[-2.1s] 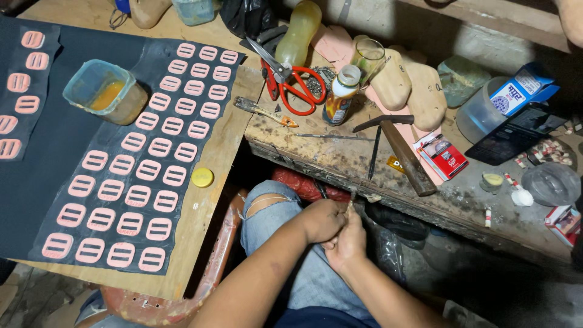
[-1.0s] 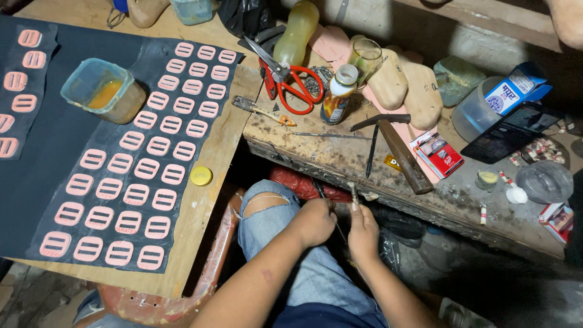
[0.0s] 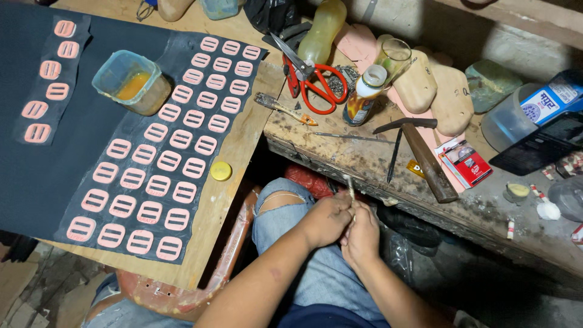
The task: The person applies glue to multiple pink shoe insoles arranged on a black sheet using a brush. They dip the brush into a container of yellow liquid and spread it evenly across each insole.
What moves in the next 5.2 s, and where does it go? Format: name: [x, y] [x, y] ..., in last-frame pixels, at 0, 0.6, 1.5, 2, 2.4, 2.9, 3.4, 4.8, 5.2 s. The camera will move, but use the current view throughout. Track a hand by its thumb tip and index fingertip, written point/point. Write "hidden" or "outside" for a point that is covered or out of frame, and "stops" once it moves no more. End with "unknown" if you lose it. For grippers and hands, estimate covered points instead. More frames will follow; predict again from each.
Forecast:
small glue brush with cream handle and red tip: [352, 196] [339, 188] [436, 233] [386, 217] [423, 239] [400, 231] [444, 249] [266, 198] [187, 220]
left hand: [350, 210]/[356, 206] [337, 204]/[345, 202] [340, 210]/[346, 194] [337, 208]/[343, 191] [337, 210]/[343, 194] [338, 209]/[343, 193] [337, 211]/[343, 193] [269, 228]/[283, 218] [195, 249]/[210, 236]
right hand: [357, 205]/[349, 205] [345, 195]/[336, 193] [435, 240]/[425, 236] [388, 222]/[378, 221] [411, 229]/[401, 224] [401, 224]/[393, 216] [435, 237]/[433, 235] [269, 199]/[260, 195] [181, 201]/[181, 213]

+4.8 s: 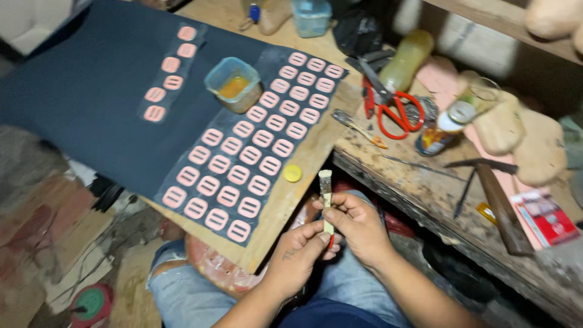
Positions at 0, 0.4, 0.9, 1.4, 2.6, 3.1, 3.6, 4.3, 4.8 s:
small glue brush with cream handle and red tip: [327, 208] [256, 211] [247, 215] [266, 218] [270, 232] [285, 237] [284, 237] [288, 239] [286, 230]
left hand: [325, 237]/[339, 231] [261, 239]/[273, 230] [256, 246]/[261, 234] [278, 251]/[274, 245] [282, 261]/[293, 250] [290, 267]/[302, 255] [288, 267]/[304, 259] [292, 270]/[307, 267] [293, 255]/[303, 266]
right hand: [329, 210]/[321, 204] [254, 194]/[250, 204] [249, 218]/[245, 216] [267, 215]/[263, 220] [283, 243]/[274, 233] [287, 219]/[289, 232] [298, 215]/[290, 231] [293, 230]/[292, 233] [290, 236]/[292, 227]

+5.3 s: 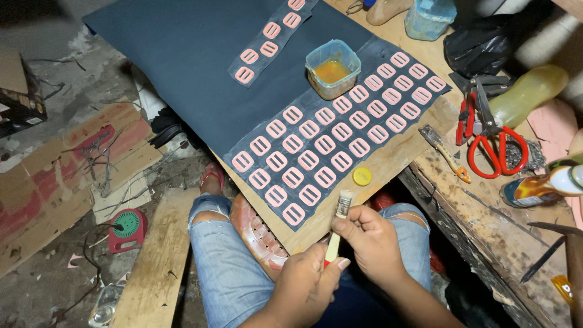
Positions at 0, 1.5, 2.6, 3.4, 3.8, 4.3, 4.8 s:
left hand: [343, 265]/[335, 271] [337, 256]/[344, 271] [327, 251]/[345, 263] [338, 255]/[335, 258] [328, 243]/[330, 241] [324, 247]/[331, 238] [332, 253]/[329, 244]
right hand: [340, 223]/[337, 221] [353, 218]/[343, 226] [360, 223]/[348, 221] [359, 238]/[354, 241] [429, 236]/[414, 232] [501, 252]/[505, 218] [455, 227]/[442, 235]

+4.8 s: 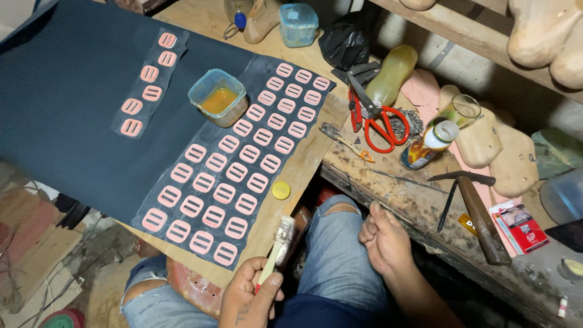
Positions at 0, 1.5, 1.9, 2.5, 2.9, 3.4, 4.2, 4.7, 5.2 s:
small glue brush with cream handle and red tip: [275, 253] [283, 262] [302, 261] [292, 258] [288, 263] [286, 265] [293, 267] [287, 265] [271, 254]
left hand: [279, 273]/[276, 265] [282, 286]/[283, 275] [303, 292]/[301, 283] [296, 286]/[296, 275] [304, 292]/[292, 282] [296, 293]/[297, 292] [301, 300]/[305, 292] [297, 297]/[300, 290] [286, 278]/[282, 251]
right hand: [379, 204]/[371, 214] [291, 253]/[288, 260] [315, 227]/[303, 250] [319, 233]/[295, 251] [289, 265]/[292, 258] [299, 253]/[294, 247] [305, 239]/[301, 248] [308, 238]/[298, 244] [320, 238]/[314, 243]

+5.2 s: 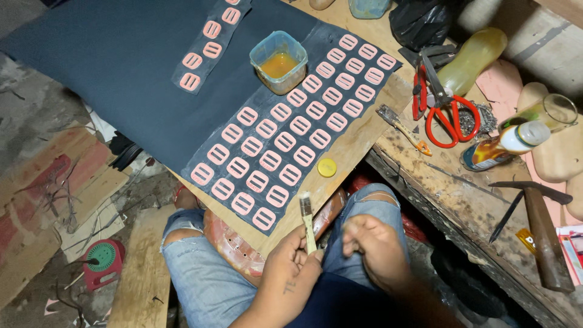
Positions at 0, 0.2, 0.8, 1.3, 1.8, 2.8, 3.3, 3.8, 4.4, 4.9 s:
small glue brush with cream handle and red tip: [309, 230] [306, 233] [323, 237] [325, 240] [325, 252] [325, 250] [330, 253] [320, 245] [325, 237] [329, 239]
left hand: [321, 256]/[321, 229] [318, 257]/[316, 232] [331, 262]/[335, 238] [329, 263]/[347, 253] [320, 265]/[342, 258] [319, 260]/[338, 256] [322, 265]/[345, 263] [305, 250]/[330, 252] [320, 256]/[324, 239] [322, 260]/[323, 249]
right hand: [356, 224]/[349, 227] [404, 212]/[394, 210] [359, 241]/[352, 238] [340, 233]/[335, 234] [349, 224]/[339, 229] [348, 226]/[340, 235] [346, 238]/[341, 238] [361, 232]/[360, 237] [390, 219]/[386, 223] [359, 228]/[359, 214]

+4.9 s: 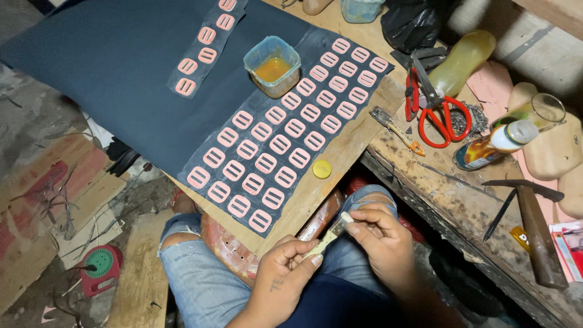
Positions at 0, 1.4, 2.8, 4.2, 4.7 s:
small glue brush with cream handle and red tip: [325, 241] [324, 246] [353, 126] [318, 30] [295, 162]
left hand: [318, 262]/[319, 250] [321, 272]/[319, 260] [325, 254]/[322, 224] [192, 217]/[191, 217] [252, 228]/[240, 209]
right hand: [354, 229]/[354, 215] [326, 253]/[321, 237] [350, 122]/[339, 120] [305, 28]/[308, 32] [288, 163]/[291, 160]

